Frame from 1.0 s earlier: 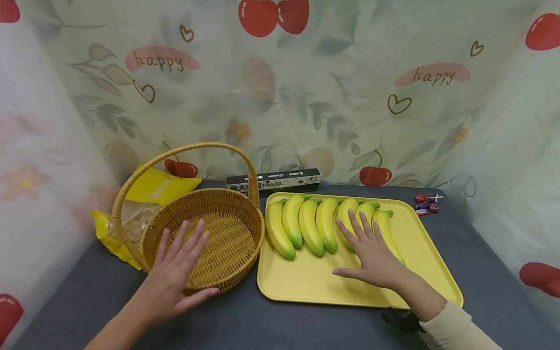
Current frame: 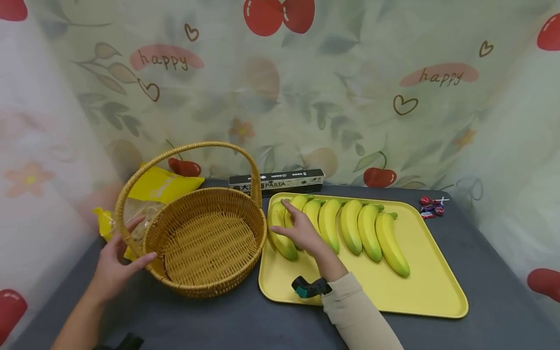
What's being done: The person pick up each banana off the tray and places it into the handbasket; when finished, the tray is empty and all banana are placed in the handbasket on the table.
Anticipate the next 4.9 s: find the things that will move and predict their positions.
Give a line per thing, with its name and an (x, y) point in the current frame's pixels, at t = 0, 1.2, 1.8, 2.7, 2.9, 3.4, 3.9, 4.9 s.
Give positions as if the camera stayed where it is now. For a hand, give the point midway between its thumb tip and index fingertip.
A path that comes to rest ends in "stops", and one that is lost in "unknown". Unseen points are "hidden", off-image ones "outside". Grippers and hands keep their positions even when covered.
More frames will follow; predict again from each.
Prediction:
yellow banana: (278, 231) (277, 228) (278, 227) (278, 229) (272, 233) (235, 235) (197, 229) (179, 245)
left hand: (156, 231) (172, 249) (167, 256) stops
right hand: (277, 211) (278, 222) (281, 222) (284, 233) (279, 239) (244, 239) (206, 231) (188, 247)

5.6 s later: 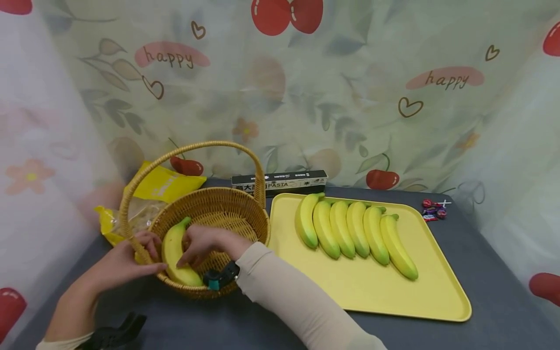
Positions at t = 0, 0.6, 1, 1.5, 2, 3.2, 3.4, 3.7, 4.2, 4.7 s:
yellow banana: (305, 221) (305, 221) (305, 221) (305, 221) (305, 221) (289, 219) (289, 218) (289, 214) (292, 208) (289, 208)
right hand: (188, 257) (197, 236) (224, 228) (281, 199) (301, 200) (291, 217) stops

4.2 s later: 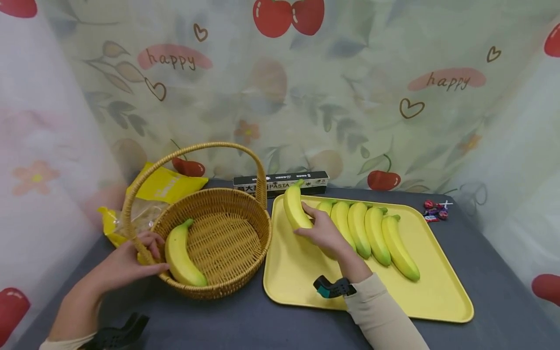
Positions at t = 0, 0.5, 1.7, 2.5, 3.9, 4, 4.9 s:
yellow banana: (294, 209) (291, 209) (232, 236) (209, 232) (201, 252) stops
right hand: (298, 214) (297, 218) (245, 240) (217, 240) (216, 231) (223, 229) (296, 209)

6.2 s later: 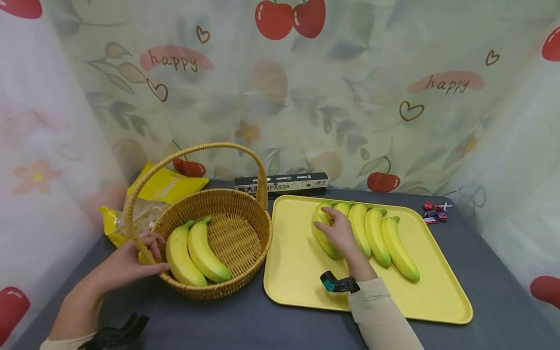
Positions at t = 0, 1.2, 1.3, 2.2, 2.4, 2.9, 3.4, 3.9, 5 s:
yellow banana: (321, 231) (313, 222) (314, 222) (307, 209) (305, 214) (289, 227) (260, 240) (233, 227) (220, 235)
right hand: (317, 214) (310, 221) (312, 221) (306, 214) (305, 219) (296, 236) (270, 247) (239, 229) (220, 234)

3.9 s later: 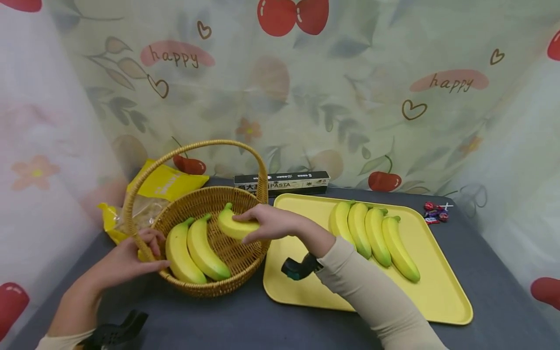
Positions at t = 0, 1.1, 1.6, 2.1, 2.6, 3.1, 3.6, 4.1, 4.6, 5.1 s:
yellow banana: (233, 226) (221, 232) (220, 237) stops
right hand: (239, 228) (220, 232) (224, 238) (226, 232) (247, 218) (286, 212) (320, 204) (332, 210) (328, 219) (325, 221)

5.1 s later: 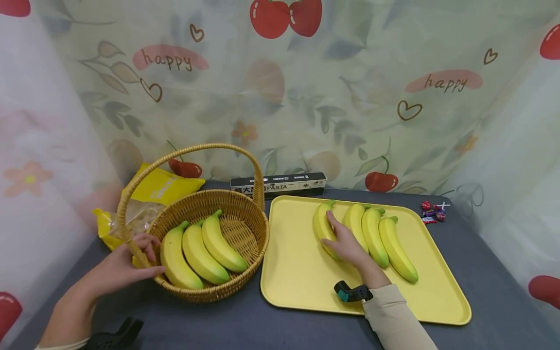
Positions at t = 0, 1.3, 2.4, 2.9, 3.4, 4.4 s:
yellow banana: (323, 227) (315, 220) (264, 237) (217, 222) (195, 227) (166, 252)
left hand: (165, 260) (166, 262) (165, 261) (164, 261) (170, 245) (173, 245)
right hand: (323, 223) (317, 223) (276, 243) (228, 228) (199, 228) (181, 247)

